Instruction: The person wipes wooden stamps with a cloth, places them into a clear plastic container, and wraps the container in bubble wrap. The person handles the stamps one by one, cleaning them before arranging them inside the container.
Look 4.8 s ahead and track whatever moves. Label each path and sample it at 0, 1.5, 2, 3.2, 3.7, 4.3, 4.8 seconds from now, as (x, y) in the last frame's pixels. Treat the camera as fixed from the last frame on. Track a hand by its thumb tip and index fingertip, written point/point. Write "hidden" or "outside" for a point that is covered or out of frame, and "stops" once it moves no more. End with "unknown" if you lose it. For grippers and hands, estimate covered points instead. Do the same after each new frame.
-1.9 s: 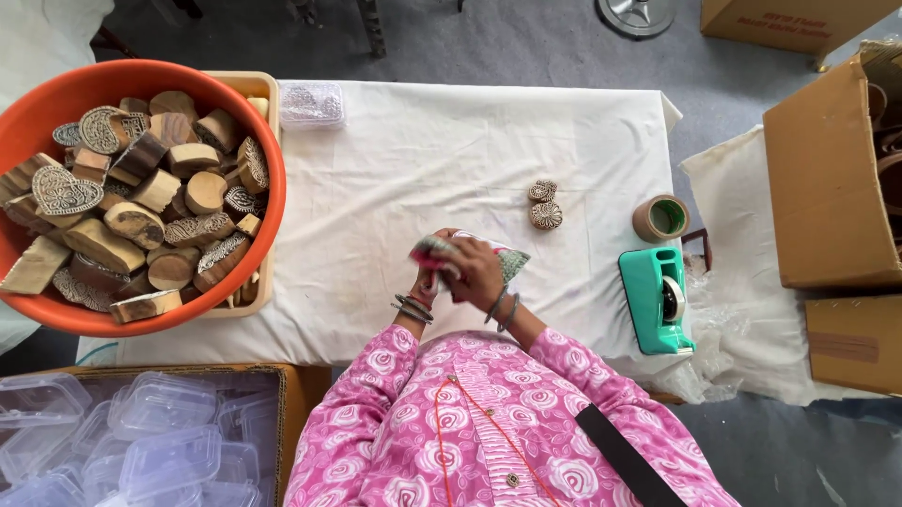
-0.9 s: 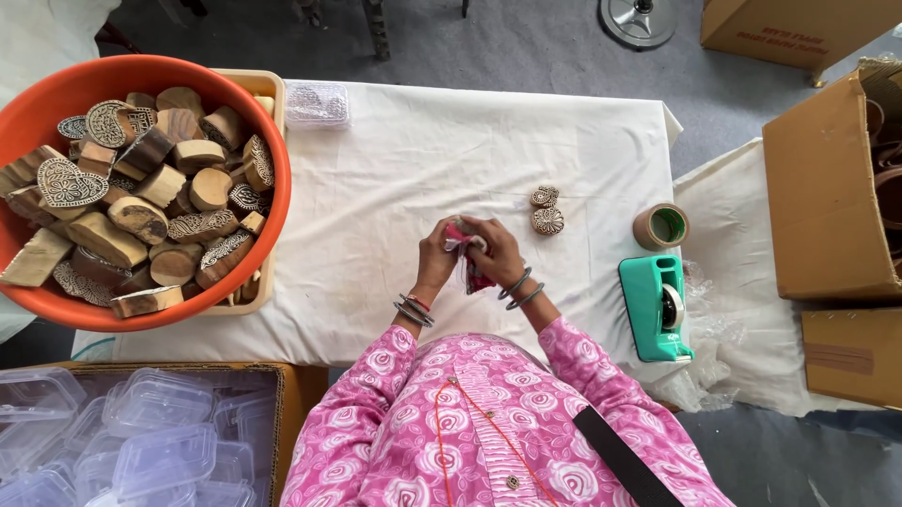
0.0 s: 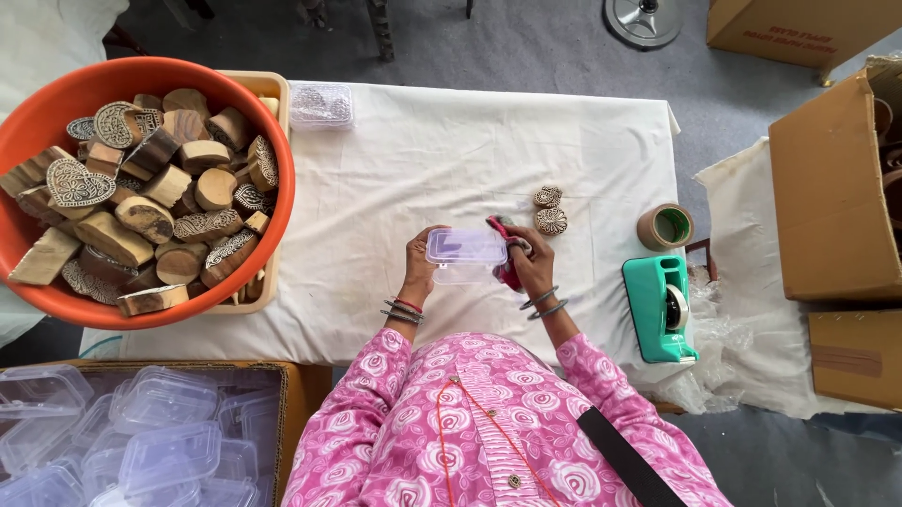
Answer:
red and green patterned cloth: (507, 261) (556, 269) stops
clear plastic lidded container: (467, 255) (474, 247) (478, 233) stops
round carved wooden stamp: (550, 221) (550, 221) (550, 221) (550, 219) (548, 222) (499, 246) (468, 240)
left hand: (450, 245)/(450, 229) (454, 236)/(449, 222) (464, 262)/(450, 233) (467, 255)/(454, 223) (464, 257)/(448, 214) stops
right hand: (512, 247)/(504, 229) (493, 227)/(497, 226) (507, 199)/(504, 207) (547, 237)/(559, 205) (546, 241)/(560, 204) (495, 259)/(517, 235) (466, 257)/(475, 223)

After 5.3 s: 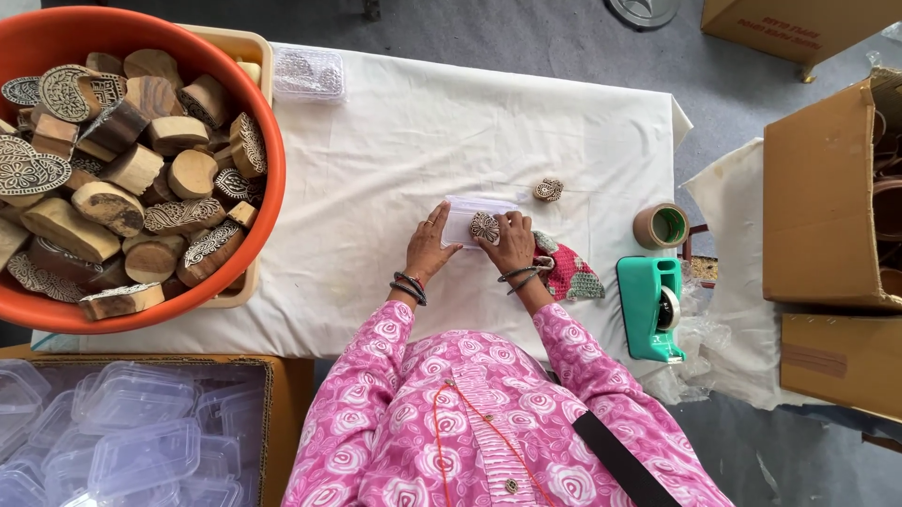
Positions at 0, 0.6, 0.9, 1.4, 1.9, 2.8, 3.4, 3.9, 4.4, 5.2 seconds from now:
small carved wooden stamp: (547, 190) (547, 190) (546, 189) (549, 215) (465, 223) (455, 221) stops
right hand: (477, 240)/(497, 217) (510, 225)/(522, 216) (544, 201)/(562, 174) (538, 219)/(561, 207) (457, 234)/(474, 215) (488, 232)/(499, 224) (528, 208)/(522, 215) (481, 241)/(502, 211) stops

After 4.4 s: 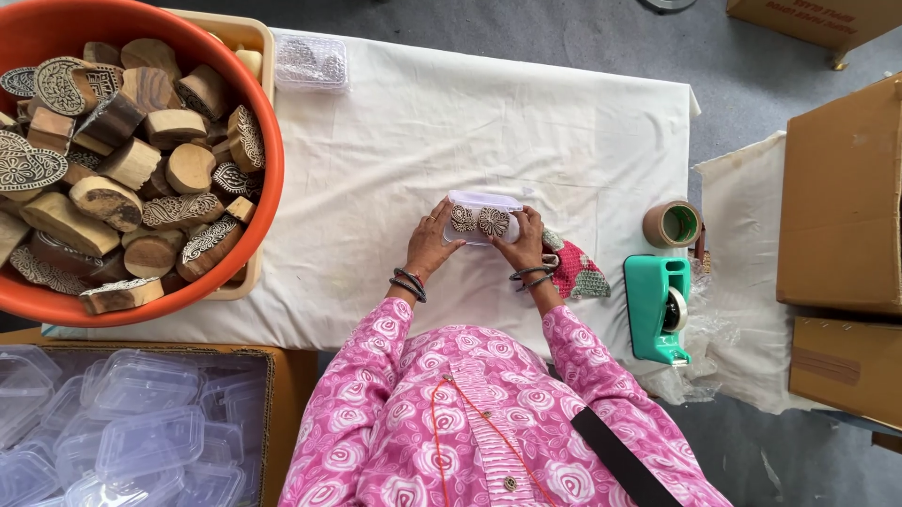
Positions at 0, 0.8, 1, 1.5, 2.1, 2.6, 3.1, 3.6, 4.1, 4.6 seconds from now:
right hand: (490, 240)/(511, 211) (493, 238)/(510, 214) (487, 236)/(509, 213) (495, 237)/(502, 210) (483, 230)/(507, 209) (485, 236)/(500, 211) (479, 230)/(503, 212) (480, 234)/(501, 211) (515, 224)/(532, 211) (505, 224)/(530, 194)

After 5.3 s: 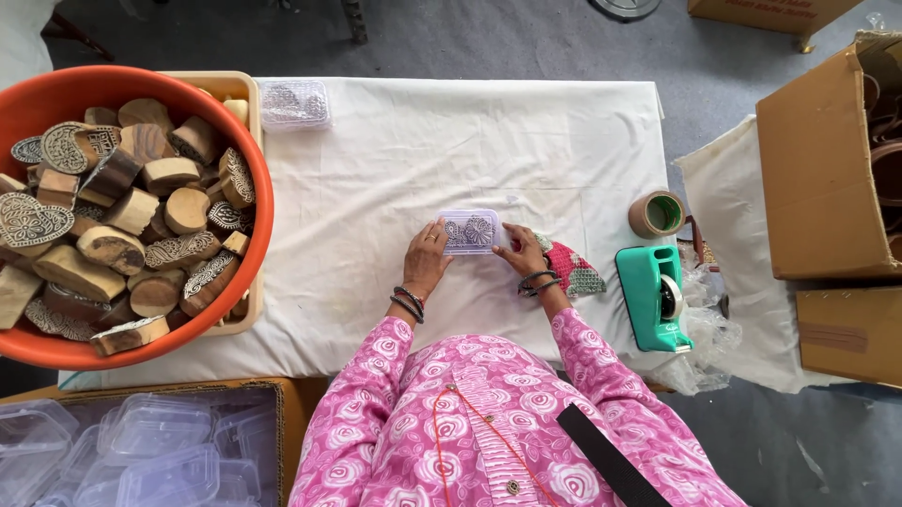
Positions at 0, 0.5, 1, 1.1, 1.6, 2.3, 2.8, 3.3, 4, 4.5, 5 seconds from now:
bubble wrap sheet: hidden hidden hidden hidden hidden hidden hidden (687, 308) (727, 290) (603, 304) (576, 303)
crumpled bundle of bubble wrap: (708, 332) (708, 332) (708, 332) (708, 332) (708, 332) (708, 332) (708, 332) (708, 332) (775, 352) (834, 336) (834, 336)
left hand: (452, 258)/(446, 228) (452, 255)/(446, 241) (452, 254)/(450, 232) (451, 254)/(450, 232) (449, 258)/(446, 236) (447, 252)/(446, 230) (443, 248)/(436, 219) (445, 256)/(431, 220) (488, 262)/(467, 229) (551, 281)/(552, 275) (540, 263)/(543, 256)
right hand: (492, 248)/(506, 221) (489, 250)/(499, 223) (493, 241)/(500, 225) (493, 240)/(500, 227) (492, 247)/(498, 235) (500, 267)/(507, 251) (694, 356)/(700, 360) (660, 294)/(674, 289) (696, 287)/(699, 286) (572, 326)/(567, 311) (583, 355)/(628, 310)

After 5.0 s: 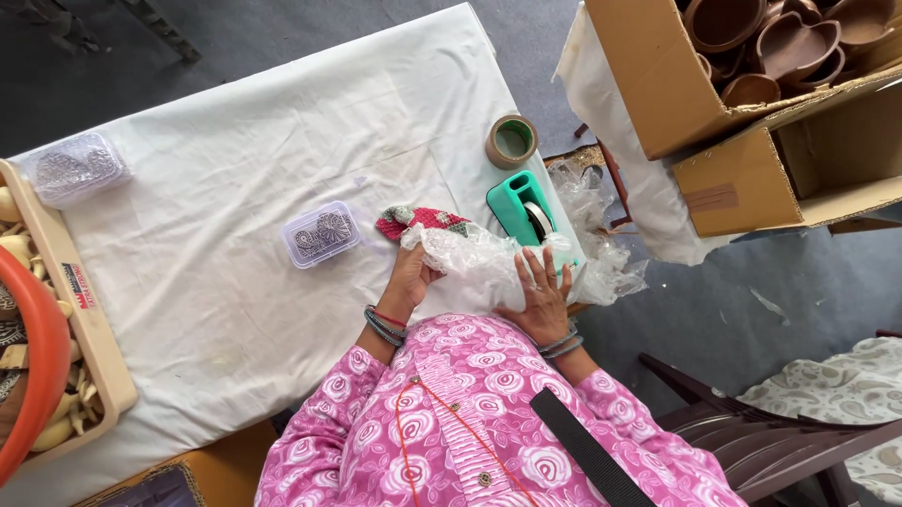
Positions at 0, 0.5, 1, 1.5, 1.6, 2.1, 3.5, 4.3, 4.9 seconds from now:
bubble wrap sheet: (472, 265) (461, 261) (449, 259) (449, 271) (447, 274) (356, 298) (353, 293) (394, 267) (397, 263)
crumpled bundle of bubble wrap: (599, 246) (599, 246) (599, 246) (599, 246) (599, 246) (636, 243) (593, 234) stops
left hand: (426, 238)/(429, 229) (412, 242)/(419, 237) (401, 241)/(411, 236) (410, 248)/(415, 243) (397, 252)/(408, 245) (354, 304)/(356, 288) (335, 276)/(334, 261) (333, 266)/(342, 269) (360, 282)/(338, 250)
right hand: (495, 314)/(518, 255) (531, 270)/(532, 251) (556, 323)/(525, 336) (503, 283)/(504, 252) (504, 281)/(507, 258) (676, 231)/(685, 230) (562, 234)/(562, 228) (438, 223)/(436, 235) (422, 208)/(418, 222)

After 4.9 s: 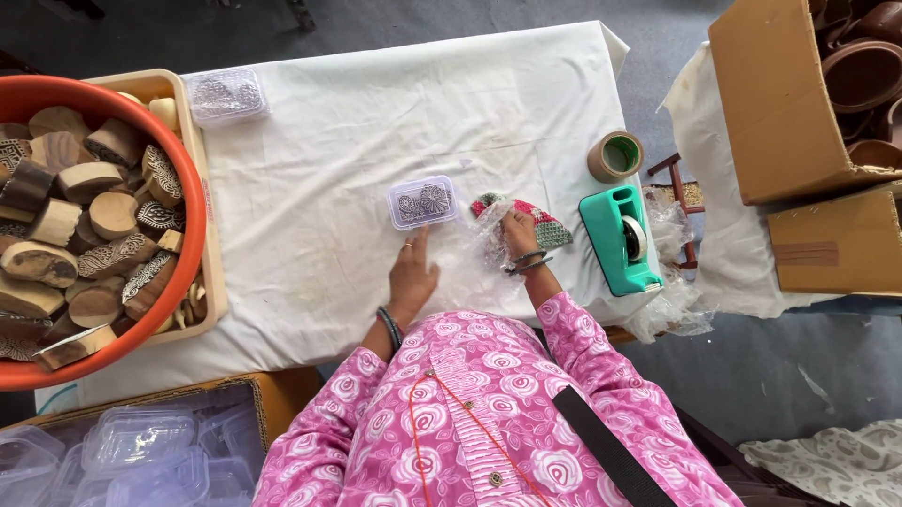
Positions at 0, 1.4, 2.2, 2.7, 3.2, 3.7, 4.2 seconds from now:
bubble wrap sheet: (472, 253) (424, 284) (418, 289) (423, 286) (421, 296) (412, 286) (431, 280)
wooden stool: hidden (658, 185) (662, 188) (665, 179) (674, 176) (662, 193) (662, 193)
left hand: (439, 263)/(426, 229) (391, 264)/(390, 254) (387, 259)/(385, 246) (392, 258)/(389, 244) (385, 263)/(383, 250) (378, 258)/(377, 246) (394, 244)/(397, 227)
right hand: (504, 206)/(497, 219) (632, 323)/(622, 334) (637, 364)/(633, 375) (607, 319)/(619, 323) (598, 263)/(586, 256) (607, 298)/(603, 293) (487, 280)/(493, 251)

